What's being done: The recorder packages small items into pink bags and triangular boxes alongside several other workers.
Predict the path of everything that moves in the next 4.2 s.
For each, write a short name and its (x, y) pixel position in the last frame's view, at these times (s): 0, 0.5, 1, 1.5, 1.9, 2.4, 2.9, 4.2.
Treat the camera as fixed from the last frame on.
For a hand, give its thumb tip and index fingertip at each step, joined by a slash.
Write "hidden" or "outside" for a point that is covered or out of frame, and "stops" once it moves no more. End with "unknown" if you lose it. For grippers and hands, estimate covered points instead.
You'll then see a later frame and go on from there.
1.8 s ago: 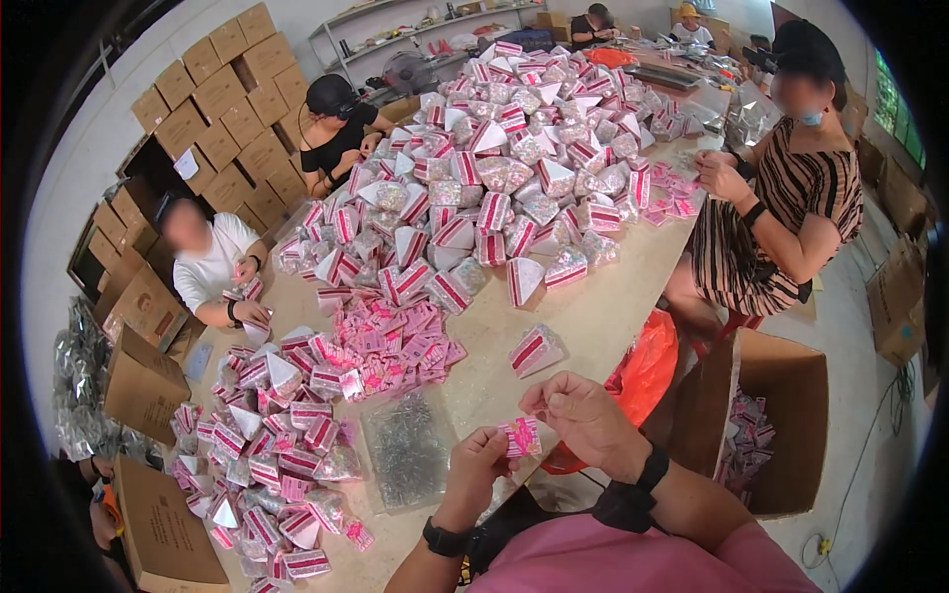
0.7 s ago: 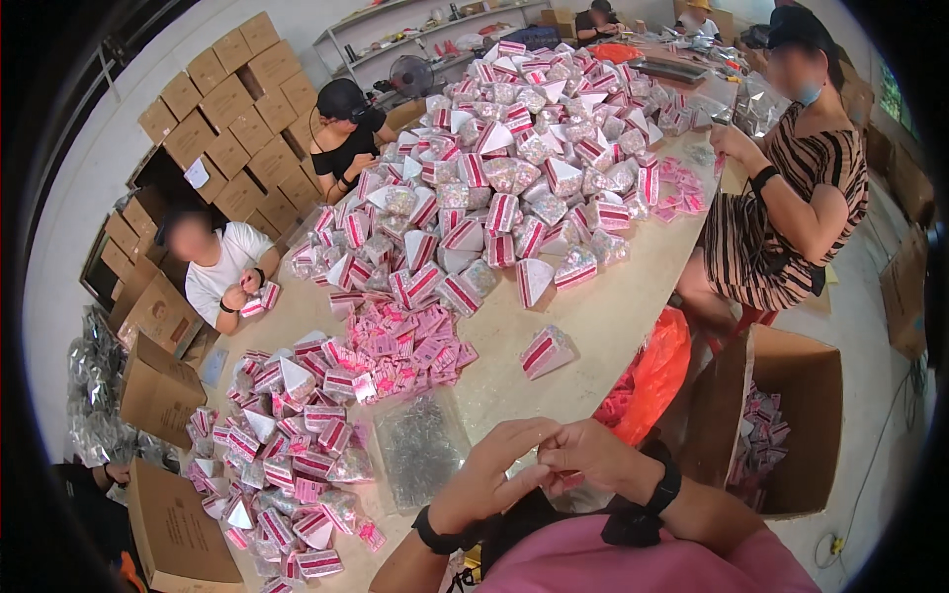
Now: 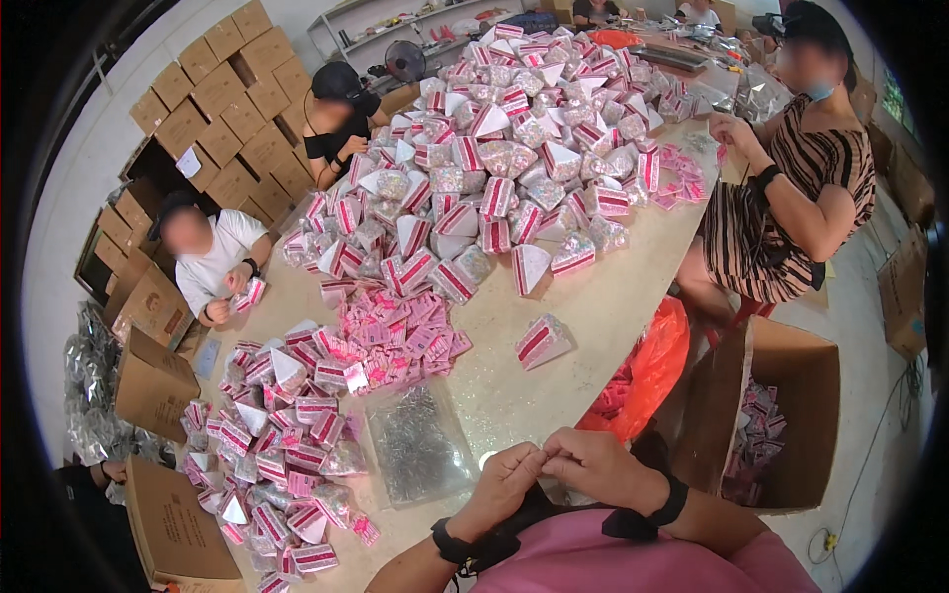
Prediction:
triangular glitter pouch with pink stripes: (543, 341) (543, 341) (549, 342) (571, 376) (570, 396) (557, 397) (555, 389) (516, 403)
pink paper tag: hidden hidden hidden (633, 469) (620, 473) (605, 472) (582, 432) hidden
left hand: (542, 453)/(541, 472) (551, 391)/(537, 374) (541, 362)/(536, 332) (571, 379)/(560, 357) (570, 408)/(561, 381) (547, 423)/(545, 387) (554, 405)/(541, 375) (536, 438)/(472, 394)
right hand: (548, 467)/(549, 453) (586, 451)/(583, 442) (611, 443)/(610, 438) (617, 438)/(616, 434) (601, 439)/(597, 439) (585, 430)/(579, 431) (584, 375)/(578, 379) (565, 444)/(568, 439)

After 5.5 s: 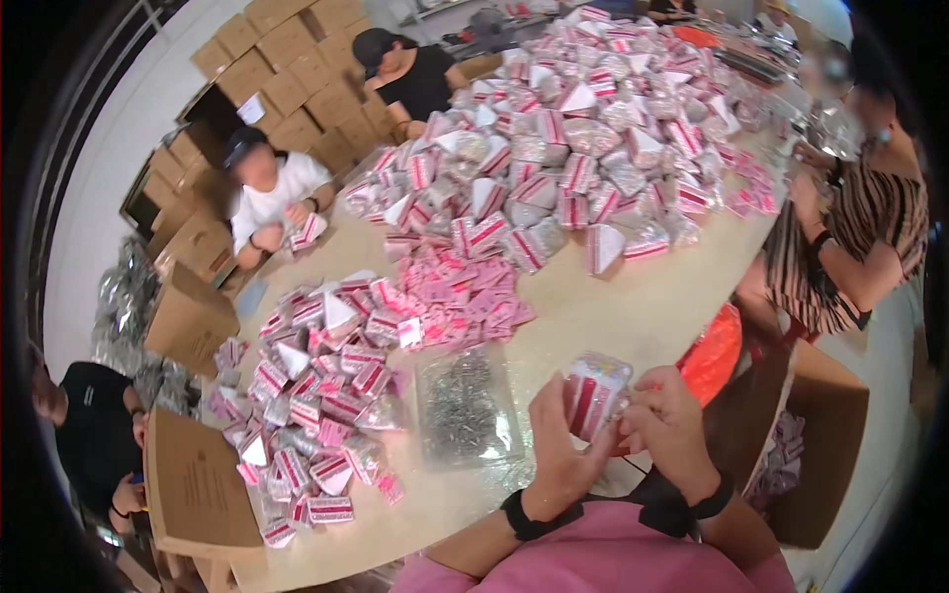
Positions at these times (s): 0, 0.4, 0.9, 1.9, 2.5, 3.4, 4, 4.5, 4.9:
triangular glitter pouch with pink stripes: (596, 394) (405, 373) hidden hidden hidden hidden hidden hidden hidden
left hand: (598, 423)/(549, 375) (415, 382)/(377, 365) outside (284, 580)/(270, 540) (292, 570)/(288, 530) (472, 483)/(464, 469) (477, 484)/(474, 471) (449, 450)/(444, 439) (449, 424)/(451, 426)
right hand: (626, 410)/(630, 396) (601, 406)/(601, 392) (582, 433)/(580, 431) (467, 423)/(466, 421) (452, 416)/(444, 410) (457, 404)/(466, 394) (464, 394)/(467, 391) (459, 383)/(459, 387) (456, 410)/(458, 409)

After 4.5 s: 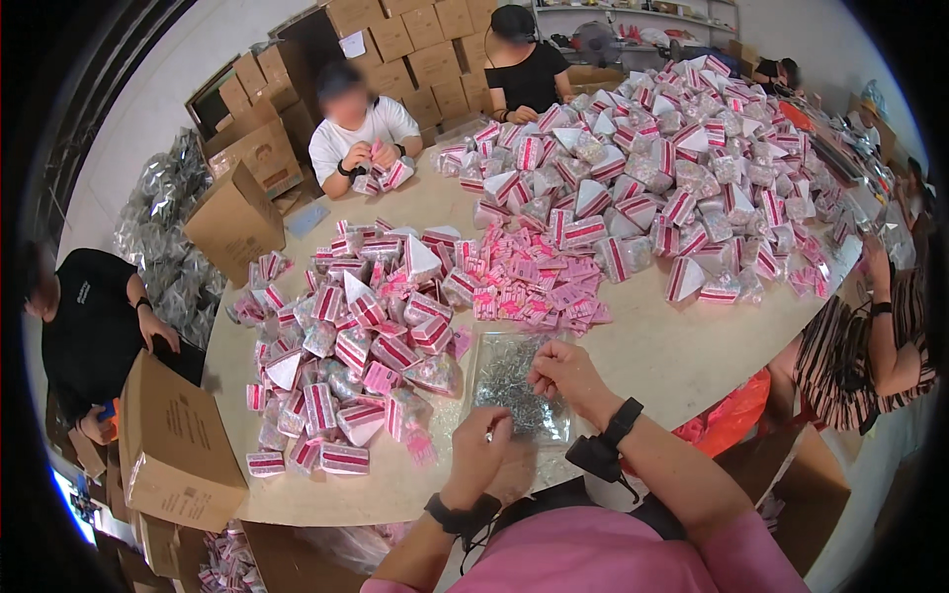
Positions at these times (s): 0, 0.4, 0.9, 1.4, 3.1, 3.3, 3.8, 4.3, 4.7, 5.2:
pink paper tag: hidden hidden hidden hidden (675, 445) (673, 449) (666, 468) hidden hidden hidden
left hand: (508, 423)/(506, 411) (519, 397)/(519, 400) (617, 359)/(606, 360) (557, 314)/(544, 293) (681, 405)/(677, 403) (677, 412)/(677, 401) (657, 447)/(663, 427) (663, 421)/(652, 429) (693, 407)/(681, 423) (671, 287)/(647, 276)
right hand: (538, 361)/(536, 365) (532, 385)/(532, 385) (645, 373)/(643, 375) (660, 388)/(660, 389) (683, 401)/(677, 402) (674, 406)/(667, 409) (661, 428)/(651, 440) (663, 435)/(666, 425) (699, 429)/(698, 421) (714, 434)/(711, 427)

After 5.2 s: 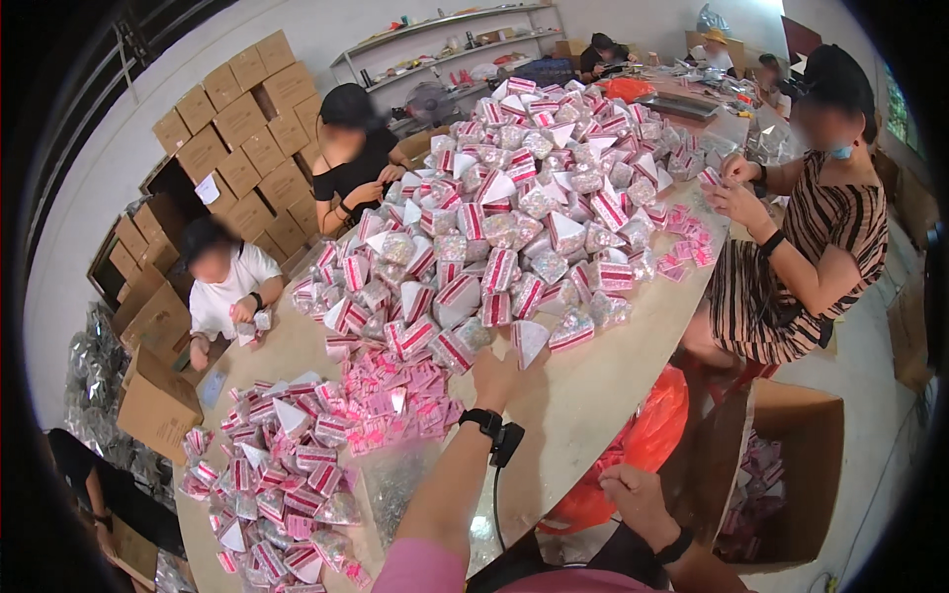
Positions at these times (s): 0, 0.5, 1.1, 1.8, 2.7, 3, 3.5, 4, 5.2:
triangular glitter pouch with pink stripes: (529, 342) (511, 360) (536, 382) (545, 379) (485, 481) stops
pink paper tag: hidden (613, 459) (614, 482) (616, 508) hidden hidden hidden hidden hidden
left hand: (518, 352)/(495, 349) (520, 375)/(497, 352) (525, 405)/(511, 378) (552, 394)/(522, 359) (502, 508)/(450, 451) (502, 509)/(442, 462) (510, 512)/(445, 468) (508, 510)/(442, 475) (501, 509)/(459, 476)
right hand: (608, 483)/(604, 477) (606, 484)/(603, 481) (605, 491)/(602, 491) (606, 491)/(601, 490) (528, 512)/(524, 501) (522, 515)/(518, 506) (525, 515)/(525, 512) (529, 511)/(529, 508) (524, 505)/(529, 504)

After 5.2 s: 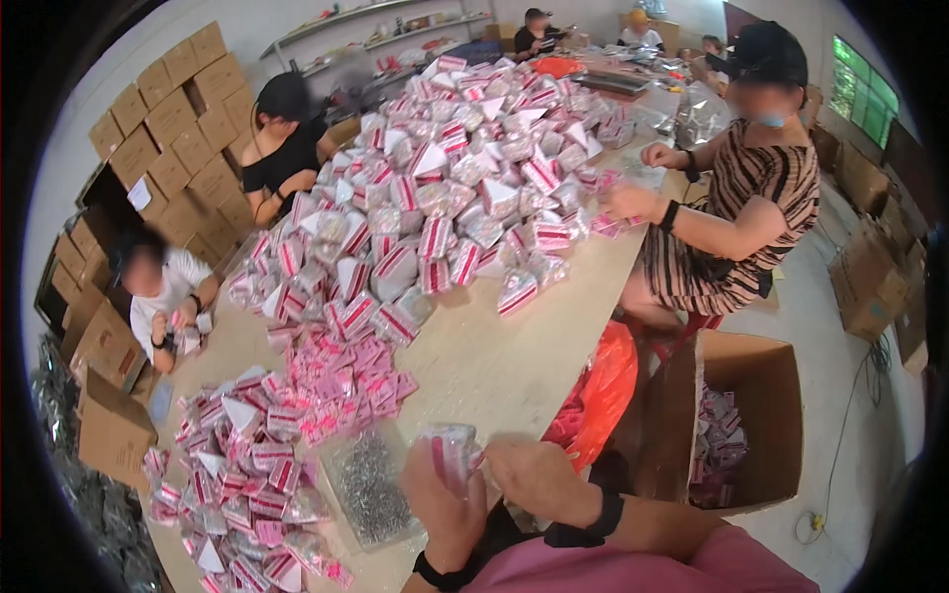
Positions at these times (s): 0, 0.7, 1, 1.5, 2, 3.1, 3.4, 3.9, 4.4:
triangular glitter pouch with pink stripes: (449, 454) (468, 455) (441, 465) (337, 484) (252, 489) stops
left hand: (471, 474)/(423, 443) (484, 476)/(439, 443) (451, 487)/(393, 452) (276, 515)/(245, 500) (380, 503)/(372, 499) (330, 488)/(347, 495) (332, 487)/(346, 495) (348, 490)/(352, 490) (351, 489)/(359, 489)
right hand: (494, 465)/(499, 464) (490, 463)/(491, 448) (473, 463)/(471, 453) (482, 472)/(478, 472) (496, 475)/(493, 476) (407, 499)/(405, 493) (367, 491)/(361, 482) (373, 484)/(373, 480) (371, 491)/(374, 491)

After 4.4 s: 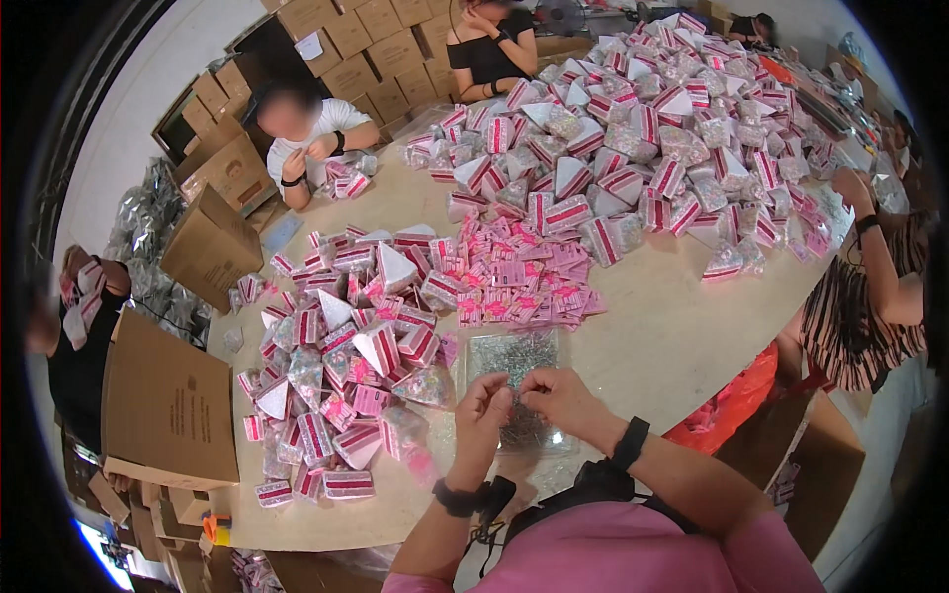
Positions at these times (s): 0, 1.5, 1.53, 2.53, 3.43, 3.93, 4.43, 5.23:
pink paper tag: hidden hidden hidden (601, 375) (651, 428) hidden hidden (732, 405)
left hand: (506, 388)/(512, 390) (545, 304)/(523, 295) (545, 300)/(522, 292) (598, 374)/(603, 339) (630, 405)/(630, 399) (644, 424)/(649, 389) (615, 431)/(609, 426) (715, 299)/(705, 273)
right hand: (522, 397)/(523, 398) (702, 406)/(704, 405) (701, 406)/(703, 405) (662, 385)/(661, 382) (652, 390)/(646, 391) (633, 417)/(627, 429) (626, 433)/(620, 437) (727, 406)/(723, 402)

